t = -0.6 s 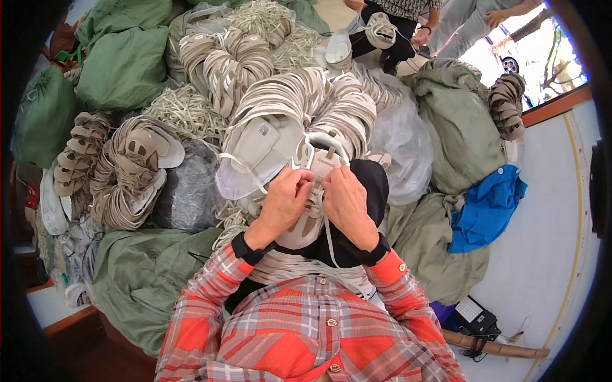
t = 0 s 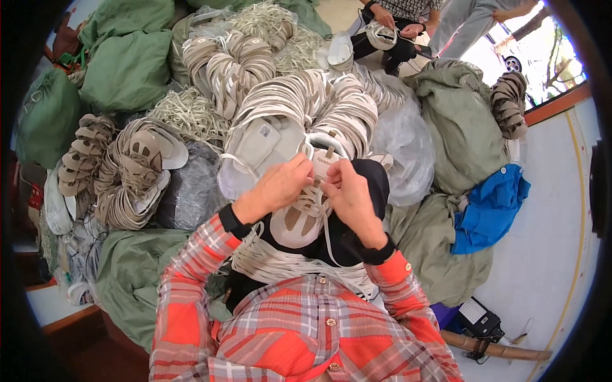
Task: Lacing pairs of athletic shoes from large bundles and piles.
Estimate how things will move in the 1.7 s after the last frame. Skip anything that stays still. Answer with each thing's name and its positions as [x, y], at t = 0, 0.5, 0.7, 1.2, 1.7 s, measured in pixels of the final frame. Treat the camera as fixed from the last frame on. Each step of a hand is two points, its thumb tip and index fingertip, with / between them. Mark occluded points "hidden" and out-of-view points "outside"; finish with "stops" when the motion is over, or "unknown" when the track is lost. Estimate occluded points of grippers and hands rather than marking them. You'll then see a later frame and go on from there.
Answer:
cream flat shoelace: [314, 196] [274, 156] [257, 165] [211, 184] [299, 184]
left hand: [303, 180]/[306, 172] [126, 85]/[130, 83] [77, 96]/[79, 95] [125, 88]/[123, 85] [288, 167]/[284, 167]
right hand: [328, 186]/[333, 173] [330, 198]/[331, 180] [347, 164]/[345, 157] [258, 218]/[258, 212] [314, 169]/[313, 163]

